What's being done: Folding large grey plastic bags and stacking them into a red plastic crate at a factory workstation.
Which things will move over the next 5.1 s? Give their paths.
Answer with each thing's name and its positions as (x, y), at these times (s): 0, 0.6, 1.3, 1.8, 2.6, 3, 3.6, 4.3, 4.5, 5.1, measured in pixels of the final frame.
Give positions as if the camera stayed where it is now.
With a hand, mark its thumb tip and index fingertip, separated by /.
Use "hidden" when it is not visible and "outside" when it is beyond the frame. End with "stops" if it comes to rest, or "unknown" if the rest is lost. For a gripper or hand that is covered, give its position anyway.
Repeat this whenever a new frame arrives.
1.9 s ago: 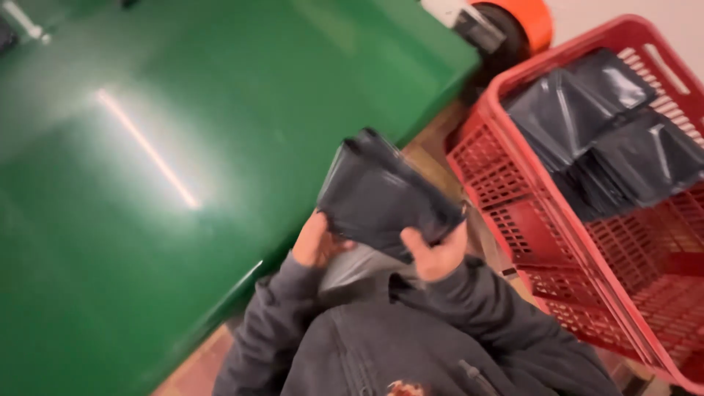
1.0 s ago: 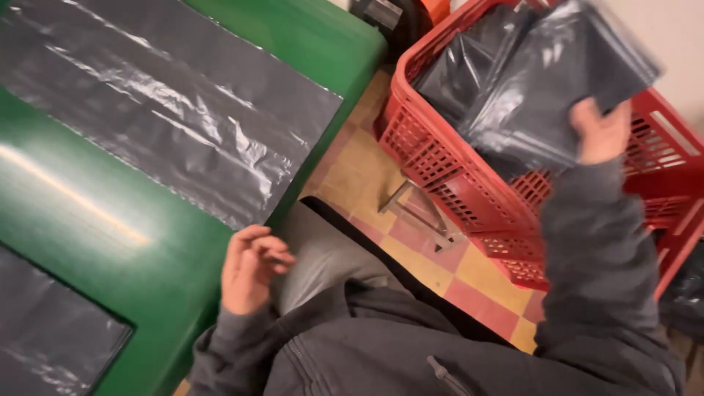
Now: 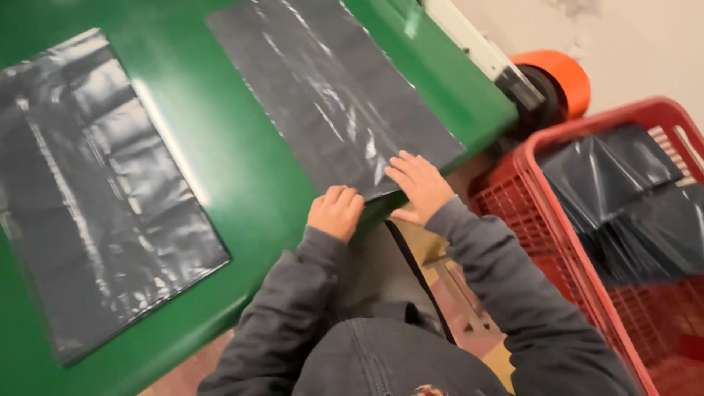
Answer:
grey plastic bag: (330, 93) (290, 153) (274, 113) (286, 142) (296, 165) (312, 153) (293, 149) stops
grey plastic bag: (104, 192) (104, 192) (104, 192) (104, 192) (104, 192) (104, 192) (104, 192) (126, 160) (155, 188) (229, 185)
left hand: (359, 211)/(357, 199) (217, 158)/(233, 162) (252, 144)/(233, 129) (196, 143)/(245, 133) (301, 222)/(310, 215) (290, 157)/(281, 164) (262, 199)/(232, 183) (173, 259)/(162, 251) (180, 314)/(163, 304) (26, 204)/(24, 203)
right hand: (395, 213)/(391, 170) (353, 105)/(354, 93) (303, 54)/(300, 33) (340, 117)/(329, 111) (325, 220)/(308, 212) (348, 162)/(345, 149) (289, 173)/(273, 144) (185, 267)/(147, 235) (204, 274)/(179, 269) (205, 117)/(198, 104)

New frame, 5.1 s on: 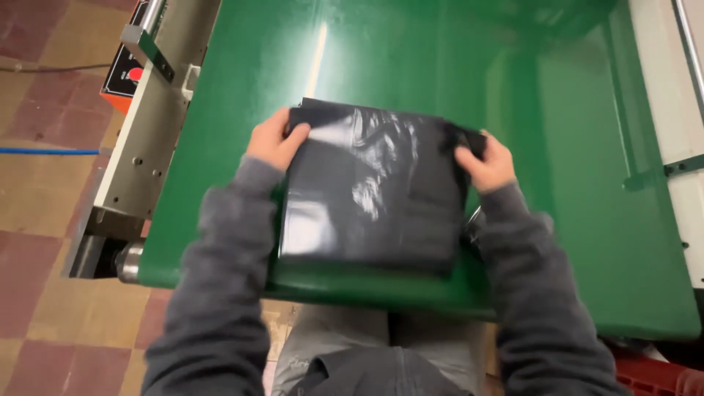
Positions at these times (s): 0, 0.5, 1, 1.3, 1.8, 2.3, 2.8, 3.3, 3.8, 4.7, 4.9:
grey plastic bag: (474, 228) (474, 228) (474, 228) (474, 228) (474, 228) (474, 228) (512, 258) outside outside outside outside
grey plastic bag: (374, 187) (374, 175) (357, 202) (363, 210) (380, 245) (400, 234) (508, 248) outside outside outside outside
left hand: (306, 131)/(300, 127) (329, 115)/(312, 97) (265, 151)/(304, 162) (309, 243)/(291, 201) (363, 250)/(363, 257) (384, 218)/(369, 208) (500, 219)/(473, 203) outside/(608, 385) (537, 370)/(550, 358) (489, 359)/(503, 323) (493, 350)/(519, 309)
right hand: (458, 155)/(459, 140) (414, 131)/(423, 111) (428, 229)/(423, 222) (431, 239)/(425, 230) (377, 295)/(373, 278) (421, 260)/(420, 244) (527, 242)/(570, 232) outside/(636, 388) outside outside outside

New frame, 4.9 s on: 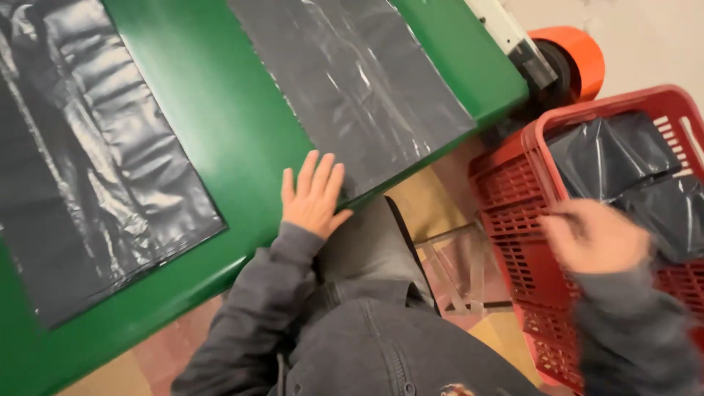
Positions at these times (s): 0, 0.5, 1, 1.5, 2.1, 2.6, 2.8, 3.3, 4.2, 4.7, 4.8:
grey plastic bag: (352, 82) (328, 85) (304, 125) (294, 96) (281, 81) (294, 111) (282, 116) (299, 140) (306, 141) stops
grey plastic bag: (93, 160) (93, 160) (93, 160) (93, 160) (93, 160) (93, 160) (93, 160) (93, 160) (93, 160) (106, 166) (134, 175)
left hand: (349, 213)/(339, 166) (332, 200)/(332, 192) (220, 110)/(230, 103) (230, 110)/(213, 103) (249, 111)/(235, 90) (213, 105)/(230, 102) (230, 131)/(194, 112) (281, 176)/(282, 180) (203, 252)/(151, 224) (170, 272)/(156, 259) (167, 305)/(154, 289)
right hand: (558, 215)/(567, 210) (408, 180)/(400, 155) (363, 87)/(365, 73) (305, 23)/(310, 12) (296, 16)/(293, 0) (350, 98)/(342, 90) (348, 117)/(340, 106) (306, 193)/(289, 184) (239, 209)/(221, 184) (194, 239)/(173, 233) (223, 244)/(210, 240)

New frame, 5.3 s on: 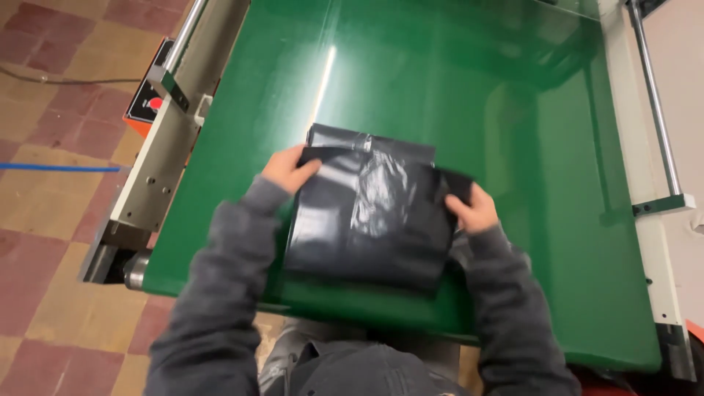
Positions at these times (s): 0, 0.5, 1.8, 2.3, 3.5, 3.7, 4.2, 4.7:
grey plastic bag: (459, 253) (459, 253) (459, 253) (459, 253) (481, 254) (509, 269) outside outside
grey plastic bag: (372, 215) (366, 196) (368, 247) (376, 245) (479, 248) (507, 263) outside outside
left hand: (317, 165)/(312, 154) (331, 138)/(317, 121) (340, 286)/(332, 281) (358, 234)/(341, 237) (472, 236)/(457, 216) (489, 248)/(490, 232) (596, 377)/(630, 368) (553, 354)/(572, 347)
right hand: (448, 199)/(448, 189) (402, 156)/(414, 138) (352, 297)/(343, 281) (401, 263)/(391, 254) (494, 256)/(526, 244) (517, 266)/(566, 239) outside outside

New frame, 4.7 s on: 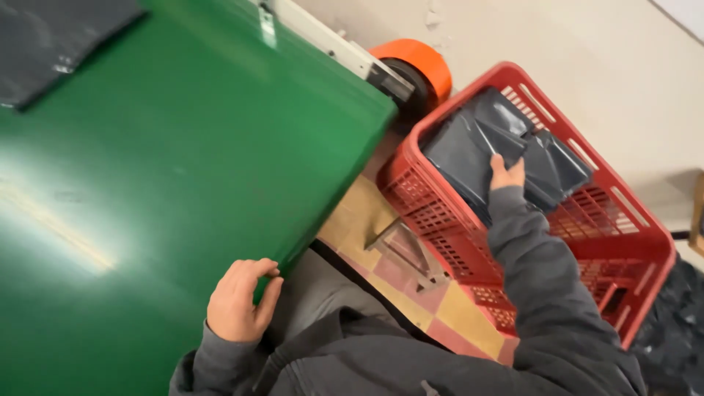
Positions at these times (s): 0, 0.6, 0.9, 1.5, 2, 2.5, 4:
grey plastic bag: (475, 152) (442, 157) stops
grey plastic bag: (475, 147) (441, 155) stops
grey plastic bag: (55, 42) (55, 42) (55, 42) (156, 262) (179, 208) (169, 205) (163, 277)
left hand: (279, 278)/(273, 264) (282, 299)/(258, 272) (290, 289)/(262, 259) (208, 361)/(202, 353) (123, 256)/(122, 259) (131, 249)/(104, 240) (182, 323)/(144, 298)
right hand: (498, 154)/(513, 146) (444, 160)/(443, 136) (422, 157)/(421, 140) (335, 224)/(314, 224) (175, 133)/(176, 121) (184, 135)/(179, 116) (223, 257)/(204, 217)

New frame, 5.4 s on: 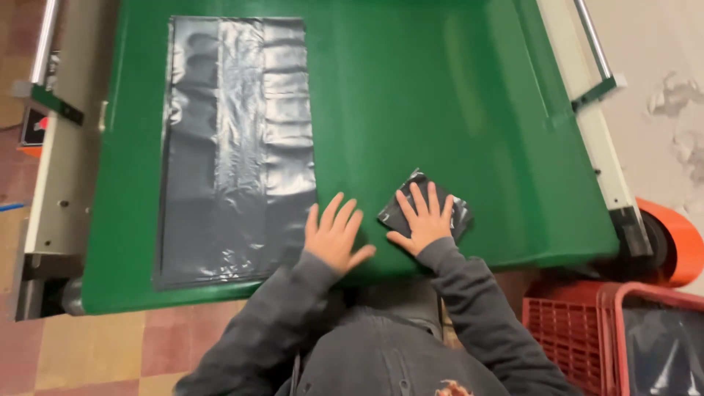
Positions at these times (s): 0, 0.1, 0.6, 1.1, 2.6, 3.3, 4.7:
grey plastic bag: (425, 211) (425, 206) (438, 211) (438, 211) (438, 211) (438, 211) (444, 220)
grey plastic bag: (236, 148) (236, 148) (248, 141) (284, 191) (314, 195) (325, 223) (439, 212)
left hand: (369, 247)/(356, 208) (334, 282)/(320, 231) (247, 254)/(237, 234) (221, 310)/(221, 292) (224, 176)/(246, 170) (300, 276)/(295, 273) (425, 198)/(404, 185)
right hand: (388, 233)/(401, 190) (381, 243)/(395, 195) (297, 268)/(288, 217) (361, 285)/(352, 274) (367, 210)/(359, 205) (312, 275)/(295, 261) (455, 220)/(490, 198)

